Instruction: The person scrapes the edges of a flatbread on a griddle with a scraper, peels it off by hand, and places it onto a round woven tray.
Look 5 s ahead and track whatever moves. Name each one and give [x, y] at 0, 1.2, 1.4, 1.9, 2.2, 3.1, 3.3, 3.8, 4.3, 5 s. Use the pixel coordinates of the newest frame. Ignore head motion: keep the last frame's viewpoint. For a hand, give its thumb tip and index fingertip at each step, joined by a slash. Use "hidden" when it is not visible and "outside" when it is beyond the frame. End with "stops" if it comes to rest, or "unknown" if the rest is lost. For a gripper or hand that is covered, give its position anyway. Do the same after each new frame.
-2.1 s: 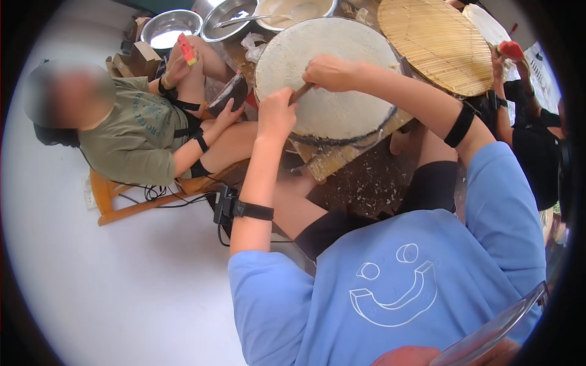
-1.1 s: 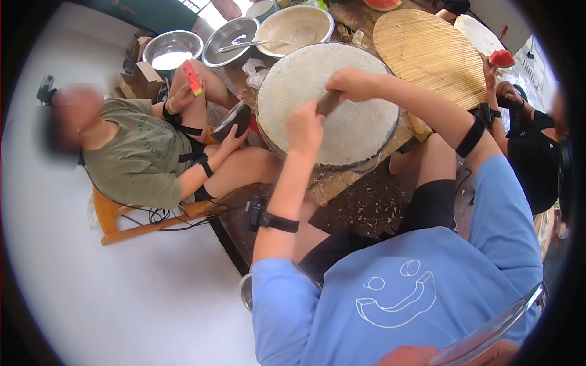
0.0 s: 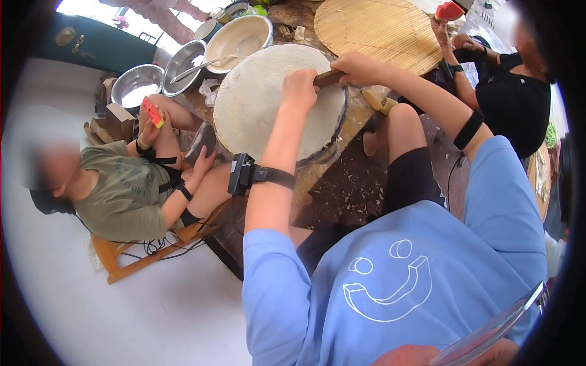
brown wooden batter spreader: [328, 79] [282, 110] [254, 94] [271, 63] [288, 83] [343, 143] [336, 81] [359, 184] [314, 140] [237, 70]
left hand: [316, 88]/[314, 81] [276, 123]/[267, 116] [249, 106]/[242, 103] [259, 72]/[257, 69] [274, 92]/[273, 88] [330, 158]/[331, 157] [318, 88]/[320, 87] [340, 189]/[342, 187] [298, 154]/[299, 146] [229, 77]/[229, 71]
right hand: [343, 82]/[340, 73] [299, 108]/[290, 99] [269, 88]/[259, 82] [281, 64]/[280, 55] [300, 84]/[300, 74] [359, 135]/[360, 131] [347, 82]/[346, 77] [369, 180]/[362, 175] [334, 134]/[330, 130] [253, 67]/[250, 65]

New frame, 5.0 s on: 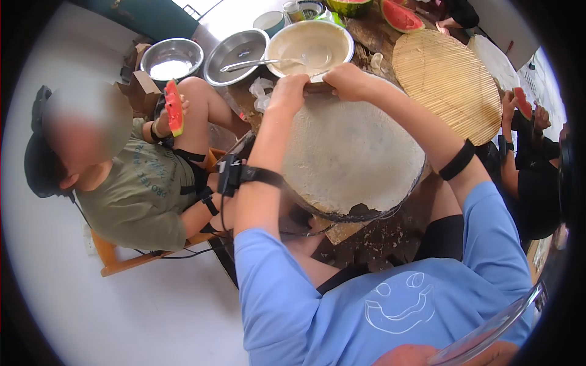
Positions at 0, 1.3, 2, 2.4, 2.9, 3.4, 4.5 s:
brown wooden batter spreader: [317, 88] [323, 128] [372, 122] [414, 202] [387, 178] [406, 210] [321, 135]
left hand: [304, 93]/[306, 85] [319, 153]/[314, 153] [372, 141]/[367, 137] [408, 223]/[403, 220] [374, 197]/[378, 184] [388, 224]/[394, 221] [301, 148]/[303, 146]
right hand: [338, 93]/[334, 87] [335, 113]/[326, 117] [376, 107]/[373, 108] [421, 186]/[417, 187] [408, 166]/[401, 165] [421, 205]/[415, 201] [343, 141]/[320, 129]

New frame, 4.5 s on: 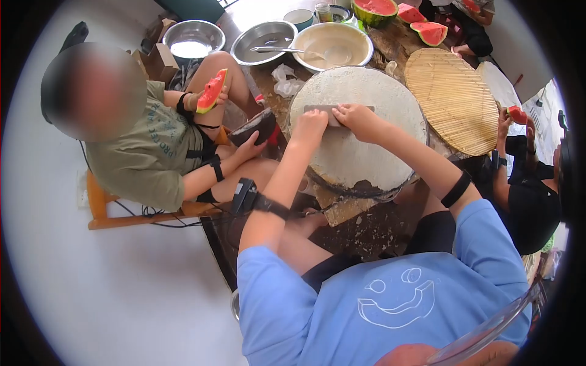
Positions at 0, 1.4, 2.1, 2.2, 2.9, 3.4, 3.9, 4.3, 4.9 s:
brown wooden batter spreader: [337, 115] [317, 74] [362, 101] [369, 120] [444, 200] [397, 229] [382, 234] [424, 231] [412, 206]
metal scraper with wooden handle: [446, 155] [446, 155] [446, 155] [446, 155] [446, 155] [446, 155] [446, 155] [446, 155] [441, 141]
left hand: [318, 124]/[320, 122] [309, 83]/[303, 74] [348, 111]/[346, 100] [354, 126]/[354, 118] [420, 211]/[430, 200] [377, 242]/[385, 239] [382, 258]/[392, 256] [395, 252]/[393, 243] [398, 216]/[401, 215]
right hand: [356, 124]/[337, 110] [329, 77]/[323, 66] [372, 108]/[373, 98] [380, 125]/[379, 116] [436, 193]/[438, 187] [405, 222]/[401, 216] [387, 234]/[385, 224] [418, 236]/[414, 227] [430, 165]/[435, 156]

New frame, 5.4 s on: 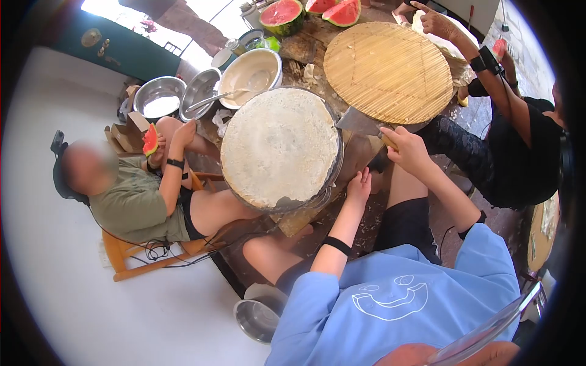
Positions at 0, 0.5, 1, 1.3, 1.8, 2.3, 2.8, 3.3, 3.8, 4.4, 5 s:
metal scraper with wooden handle: [364, 125] [349, 111] [339, 98] [325, 89] [314, 81] [275, 76] [327, 85] [343, 117] [351, 143] [332, 185] [322, 201]
left hand: [358, 170]/[359, 166] [364, 184]/[369, 181] [351, 212]/[357, 206] [348, 214]/[354, 208] [342, 214]/[349, 208] [335, 215]/[340, 209] [345, 213]/[350, 206] [344, 221]/[350, 212] [340, 234]/[346, 224] [330, 241]/[336, 232] [328, 242]/[334, 232]
right hand: [393, 148]/[384, 129] [377, 124]/[373, 113] [376, 108]/[372, 101] [360, 94]/[355, 89] [349, 83]/[345, 79] [301, 70]/[294, 66] [357, 70]/[350, 67] [370, 96]/[365, 94] [383, 120]/[375, 119] [375, 161]/[360, 157] [370, 176]/[355, 173]

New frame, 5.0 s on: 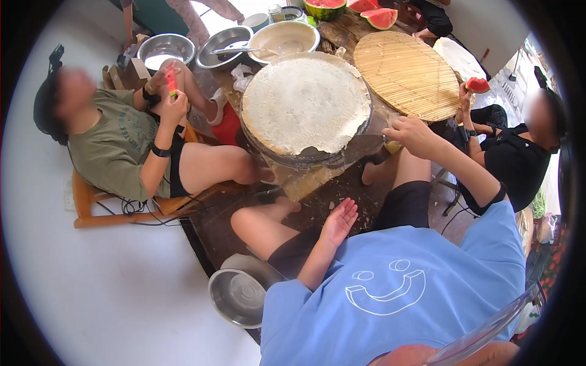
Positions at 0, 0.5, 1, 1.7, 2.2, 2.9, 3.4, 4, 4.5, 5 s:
metal scraper with wooden handle: [367, 145] [304, 167] [228, 173] [186, 152] [175, 165] [322, 120] [396, 106] [399, 82] [379, 120] [291, 166]
left hand: [343, 206]/[348, 198] [336, 207]/[341, 197] [329, 204]/[332, 198] [315, 205]/[320, 196] [310, 205]/[315, 195] [297, 208]/[299, 198] [294, 209]/[295, 198] [313, 203]/[313, 191] [320, 208]/[320, 196] [305, 216]/[305, 205]
right hand: [402, 140]/[391, 133] [356, 177]/[348, 161] [301, 182]/[299, 176] [250, 160]/[251, 156] [247, 163]/[249, 159] [236, 70]/[246, 70] [431, 126]/[428, 112] [402, 104]/[397, 93] [377, 145]/[373, 133] [320, 187]/[316, 169]

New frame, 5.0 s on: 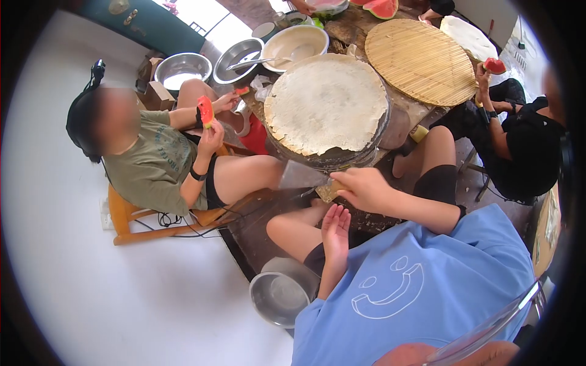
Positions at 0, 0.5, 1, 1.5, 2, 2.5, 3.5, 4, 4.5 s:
metal scraper with wooden handle: [307, 178] [407, 101] [429, 86] [429, 86] [429, 86] [402, 100] [338, 76] [337, 58] [437, 59]
thin round flatbread: [325, 104] [324, 104] [323, 104] [307, 91] [309, 73] [310, 68] [312, 62] [299, 51] [303, 69]
left hand: [336, 216]/[335, 205] [322, 158]/[322, 149] [329, 153]/[331, 145] [315, 130]/[311, 125] [283, 80]/[278, 78] [282, 86]/[277, 84] [276, 75]/[272, 73] [261, 60]/[256, 56] [289, 52]/[289, 26]
right hand: [346, 187]/[341, 170] [405, 125]/[411, 112] [384, 122]/[378, 114] [356, 87]/[356, 82] [336, 40]/[328, 33] [408, 120]/[408, 111] [348, 96]/[347, 95] [344, 79]/[347, 72] [439, 86]/[442, 90]

